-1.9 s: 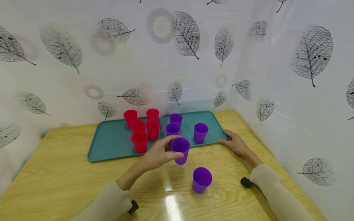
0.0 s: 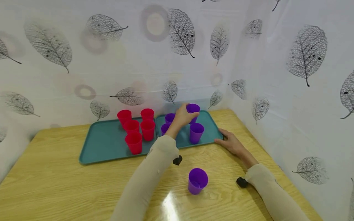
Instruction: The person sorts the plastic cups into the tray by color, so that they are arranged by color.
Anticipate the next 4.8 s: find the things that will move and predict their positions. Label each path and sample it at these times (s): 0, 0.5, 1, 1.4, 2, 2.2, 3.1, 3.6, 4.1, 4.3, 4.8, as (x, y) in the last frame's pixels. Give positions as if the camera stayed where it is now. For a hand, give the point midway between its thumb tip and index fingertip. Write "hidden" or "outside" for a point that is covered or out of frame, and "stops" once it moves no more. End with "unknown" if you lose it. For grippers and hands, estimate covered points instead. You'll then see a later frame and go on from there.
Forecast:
purple plastic cup: (193, 112) (193, 114) (192, 116) (192, 118) (190, 121) stops
left hand: (193, 107) (193, 111) (192, 113) (192, 114) (195, 105) (196, 102) (193, 136) (192, 156) (195, 170) (195, 172) (196, 177)

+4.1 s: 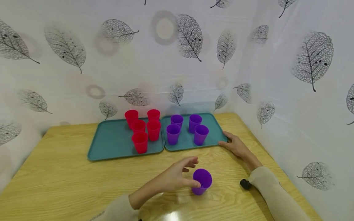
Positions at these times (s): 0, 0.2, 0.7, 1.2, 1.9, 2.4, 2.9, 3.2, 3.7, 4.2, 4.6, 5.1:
purple plastic cup: (202, 182) (202, 182) (202, 181) (202, 180) (196, 168) (190, 146) (189, 140) (189, 139) (189, 138) (189, 137) (188, 135) hidden
left hand: (199, 170) (199, 172) (200, 177) (203, 179) (198, 166) (191, 143) (190, 136) (190, 135) (190, 133) (189, 132) (189, 130) unknown

